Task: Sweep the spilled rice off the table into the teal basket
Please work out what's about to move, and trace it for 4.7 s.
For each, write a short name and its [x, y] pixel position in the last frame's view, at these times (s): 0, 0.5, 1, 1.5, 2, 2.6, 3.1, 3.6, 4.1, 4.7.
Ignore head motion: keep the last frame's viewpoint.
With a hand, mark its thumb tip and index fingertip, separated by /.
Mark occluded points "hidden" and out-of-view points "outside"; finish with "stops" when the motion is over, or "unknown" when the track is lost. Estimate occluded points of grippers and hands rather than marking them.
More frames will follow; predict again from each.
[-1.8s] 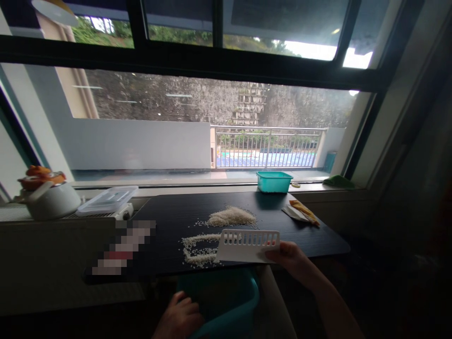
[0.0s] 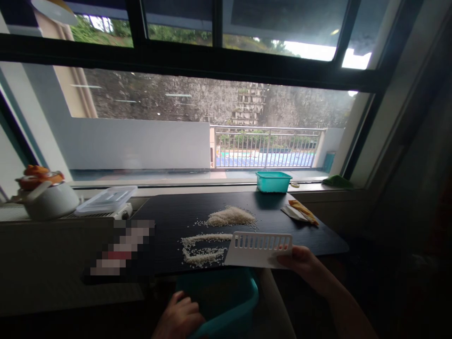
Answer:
white slotted plastic scraper: [258, 250] [257, 243] [250, 243] [249, 244] [247, 251] [242, 248] [239, 244] [238, 246] [234, 251] [230, 250]
left hand: [206, 334]/[200, 334] [205, 334]/[198, 337] [204, 333]/[196, 338] [205, 333]/[195, 338] [205, 332]/[194, 338] [203, 332]/outside [204, 334]/outside [205, 333]/[194, 338] [206, 335]/[196, 338] [206, 333]/[198, 338]
right hand: [278, 257]/[270, 252] [276, 252]/[269, 247] [270, 251]/[262, 246] [268, 252]/[260, 248] [267, 258]/[260, 254] [261, 255]/[254, 252] [259, 252]/[253, 248] [258, 254]/[251, 251] [255, 258]/[248, 254] [250, 256]/[244, 254]

